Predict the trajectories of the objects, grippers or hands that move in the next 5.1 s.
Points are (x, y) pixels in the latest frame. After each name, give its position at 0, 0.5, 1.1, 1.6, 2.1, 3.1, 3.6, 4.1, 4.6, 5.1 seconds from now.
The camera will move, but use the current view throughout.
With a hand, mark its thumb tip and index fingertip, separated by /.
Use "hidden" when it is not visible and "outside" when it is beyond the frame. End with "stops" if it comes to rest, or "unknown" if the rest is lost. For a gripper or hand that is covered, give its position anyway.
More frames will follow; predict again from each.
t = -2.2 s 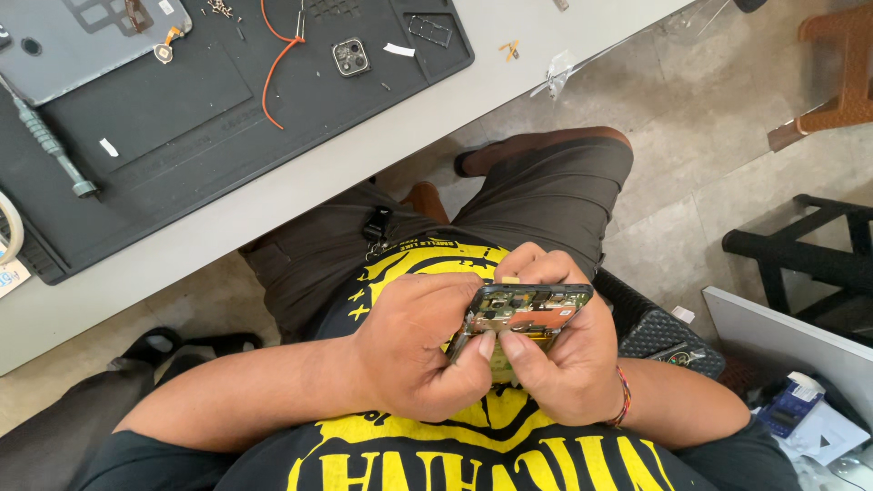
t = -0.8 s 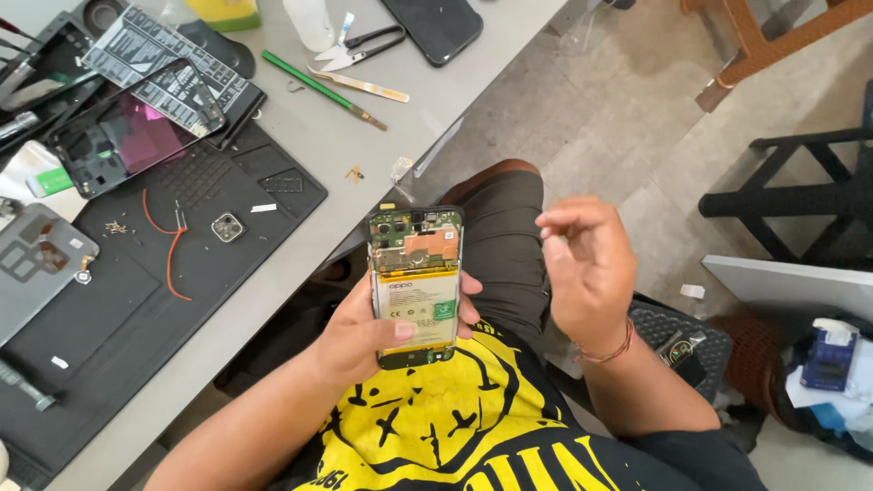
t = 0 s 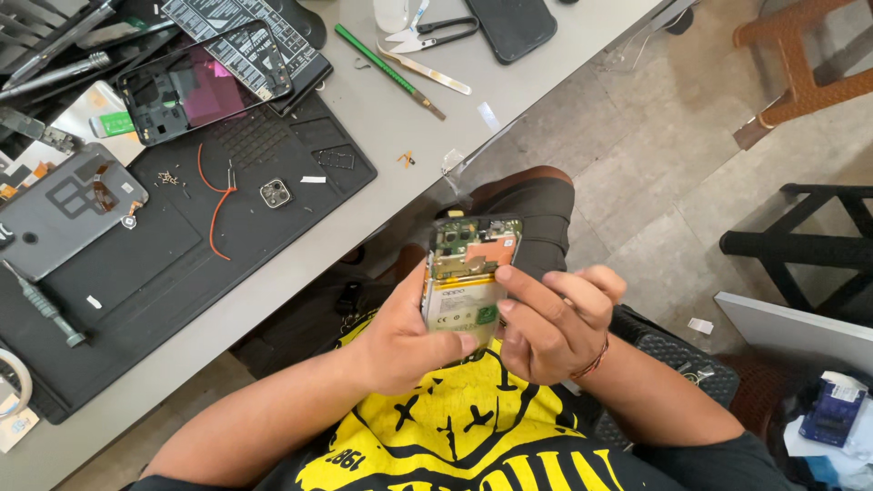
black Oppo phone with exposed back: (468, 284) (429, 247) (482, 273) (457, 185) (450, 183) (456, 157) (525, 51) (539, 28) (537, 35) (531, 37)
white charging cable: hidden hidden hidden hidden outside (743, 46) (707, 50) outside (768, 17) (763, 16)
left hand: (474, 336)/(490, 255) (447, 294)/(443, 217) (467, 276)/(461, 182) (461, 195)/(455, 195) (452, 179)/(455, 174) (454, 156)/(460, 143) (518, 40)/(515, 46) (536, 7)/(536, 14) (537, 15)/(535, 25) (529, 19)/(530, 24)
right hand: (521, 332)/(509, 308) (439, 352)/(453, 316) (519, 328)/(541, 313) (686, 95)/(687, 82) outside (618, 185)/(635, 174) (661, 222)/(682, 191) (631, 138)/(592, 129) (600, 128)/(611, 119) (597, 127)/(600, 123)

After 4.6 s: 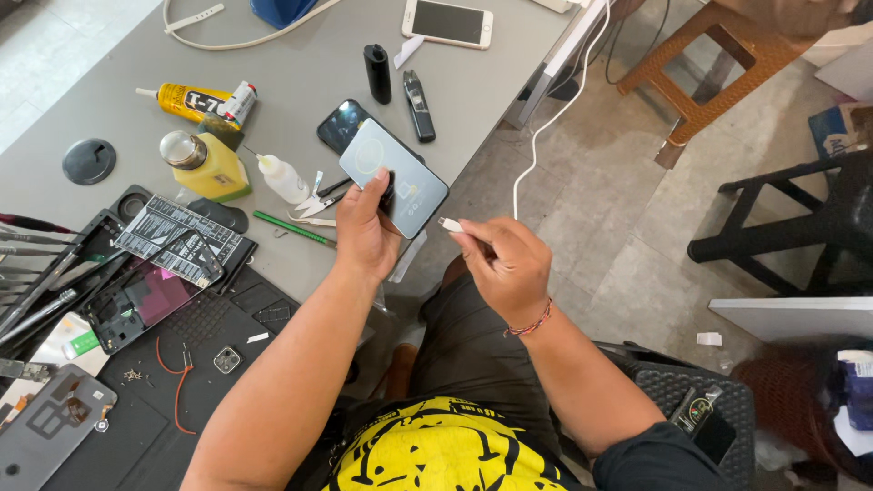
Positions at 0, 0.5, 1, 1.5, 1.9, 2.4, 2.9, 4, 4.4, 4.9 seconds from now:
black Oppo phone with exposed back: (394, 179) (392, 180) (387, 176) (386, 174) (406, 177) (416, 175) (414, 177) (419, 179) (419, 181) (413, 186)
white charging cable: (548, 123) (543, 124) (540, 128) (541, 124) (523, 126) stops
left hand: (387, 167)/(391, 172) (384, 170)/(388, 171) (382, 171)/(385, 171) (385, 168)/(386, 168) (409, 182)/(409, 170) (423, 182)/(419, 164) (419, 181)/(417, 165) (424, 183)/(423, 166) (423, 183)/(423, 165) (413, 181)/(413, 162)
right hand: (458, 231)/(463, 223) (452, 233)/(454, 230) (452, 234)/(455, 232) (448, 237)/(454, 237) (520, 273)/(528, 259) (539, 288)/(565, 281) (511, 267)/(526, 264) (531, 277)/(544, 275) (531, 277)/(544, 275) (541, 213)/(544, 204)

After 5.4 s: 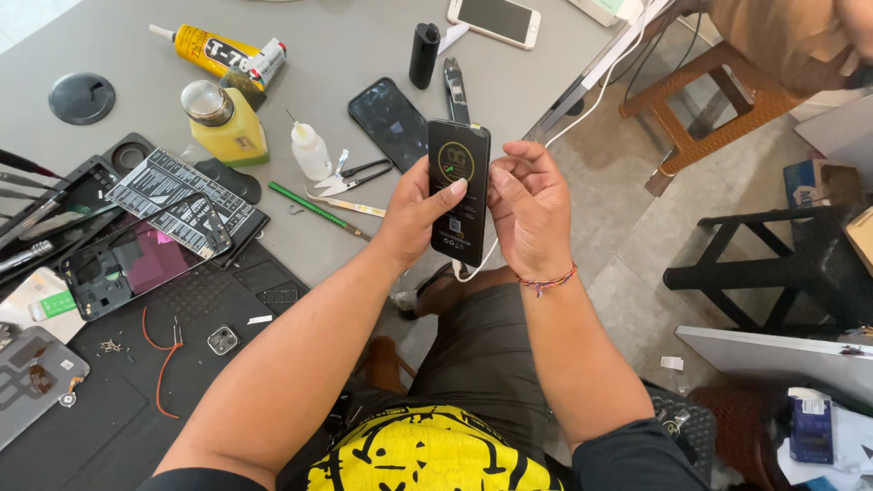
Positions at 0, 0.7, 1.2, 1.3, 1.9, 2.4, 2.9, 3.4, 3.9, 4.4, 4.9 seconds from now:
black Oppo phone with exposed back: (458, 191) (464, 195) (461, 191) (461, 191) (462, 196) (452, 191) (455, 192) (458, 195) (445, 172) stops
left hand: (462, 181)/(461, 163) (470, 181)/(470, 165) (464, 179)/(467, 165) (464, 179)/(466, 166) (466, 179)/(467, 168) (459, 177)/(459, 167) (462, 179)/(461, 167) (467, 181)/(465, 169) (421, 149)/(448, 138) (421, 151)/(452, 131) (406, 148)/(438, 124)
right hand: (497, 172)/(508, 150) (503, 174)/(517, 154) (502, 168)/(515, 150) (501, 167)/(515, 150) (499, 167)/(514, 152) (490, 179)/(505, 155) (491, 178)/(506, 154) (496, 173)/(512, 152) (569, 211)/(570, 205) (507, 292)/(546, 282) (513, 288)/(542, 283)

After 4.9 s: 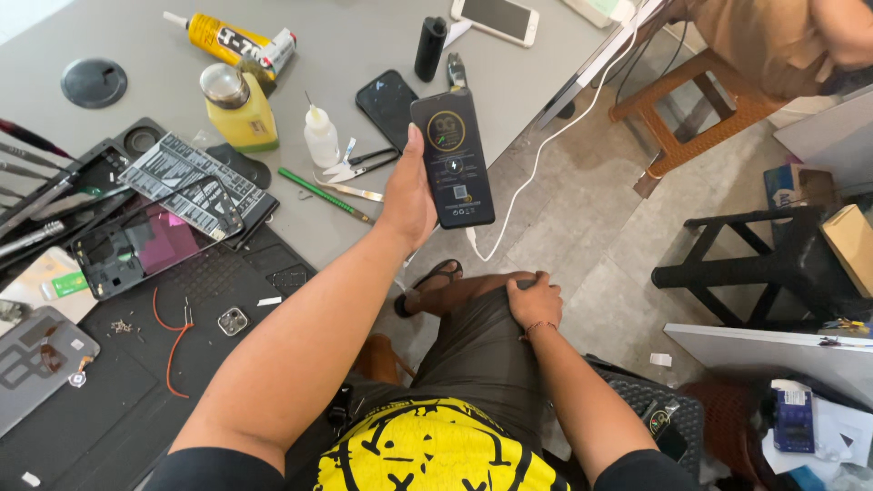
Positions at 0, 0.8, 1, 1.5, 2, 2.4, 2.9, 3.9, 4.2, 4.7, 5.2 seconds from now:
black Oppo phone with exposed back: (453, 160) (455, 161) (454, 161) (454, 161) (455, 162) (456, 161) (456, 162) (458, 192) (456, 211) (453, 215) (459, 199)
left hand: (417, 135)/(445, 115) (415, 139)/(440, 116) (414, 138)/(440, 116) (415, 139)/(440, 117) (416, 140)/(442, 119) (419, 141)/(444, 119) (419, 139)/(447, 120) (453, 174)/(465, 173) (445, 212)/(460, 153) (445, 231)/(459, 155) (474, 181)/(463, 143)
right hand: (511, 280)/(538, 277) (506, 278)/(530, 277) (507, 278)/(530, 278) (508, 278)/(530, 278) (508, 278)/(530, 278) (508, 276)/(531, 277) (507, 277)/(531, 277) (468, 235)/(493, 214) (473, 236)/(477, 237) (480, 234)/(481, 239) (486, 226)/(489, 210)

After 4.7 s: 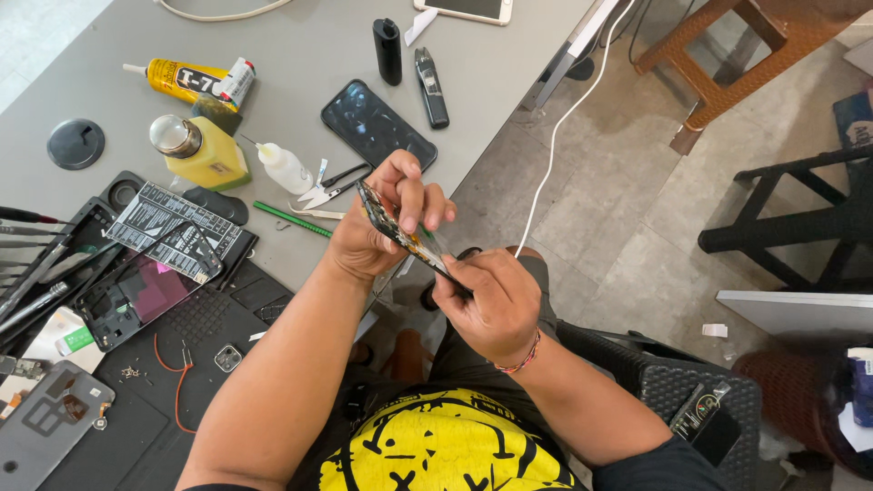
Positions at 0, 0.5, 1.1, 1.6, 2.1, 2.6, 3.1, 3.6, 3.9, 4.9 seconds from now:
black Oppo phone with exposed back: (412, 240) (425, 216) stops
left hand: (403, 260)/(414, 172) (435, 197)/(421, 154) (436, 200)/(423, 155) (436, 200)/(423, 154) (438, 201)/(425, 156) (436, 198)/(424, 155) stops
right hand: (444, 258)/(446, 263) (459, 241)/(462, 222) (457, 223)/(473, 199) (455, 222)/(474, 197) stops

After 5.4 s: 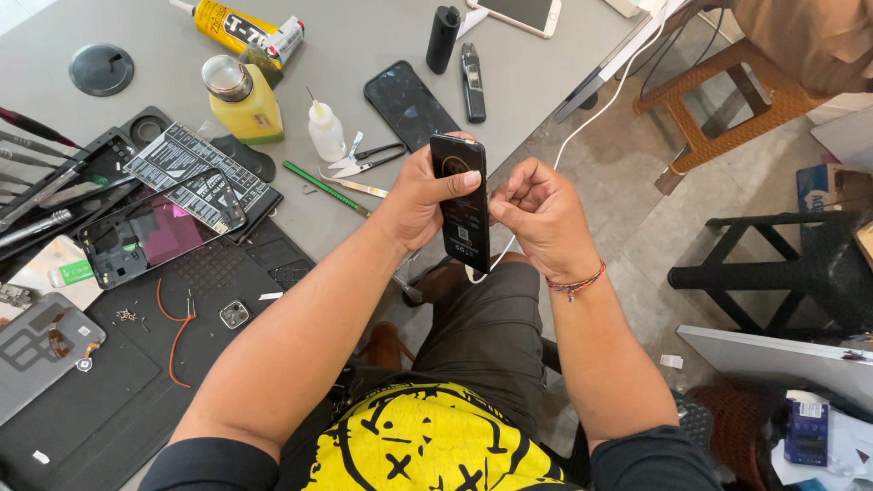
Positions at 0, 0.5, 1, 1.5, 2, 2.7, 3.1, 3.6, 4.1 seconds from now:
black Oppo phone with exposed back: (462, 202) (462, 201) (461, 202) (459, 189) (480, 175) (475, 161) stops
left hand: (479, 178)/(471, 143) (479, 178)/(471, 144) (479, 178)/(470, 143) (475, 160)/(465, 139) (463, 152)/(479, 130) (457, 145)/(478, 118) (451, 135)/(501, 138) stops
right hand: (488, 207)/(512, 188) (488, 206)/(512, 188) (490, 207)/(512, 187) (502, 198)/(503, 180) (489, 205)/(496, 191) (554, 197)/(543, 194) (527, 261)/(542, 258) (520, 257)/(533, 253) (522, 254)/(531, 254)

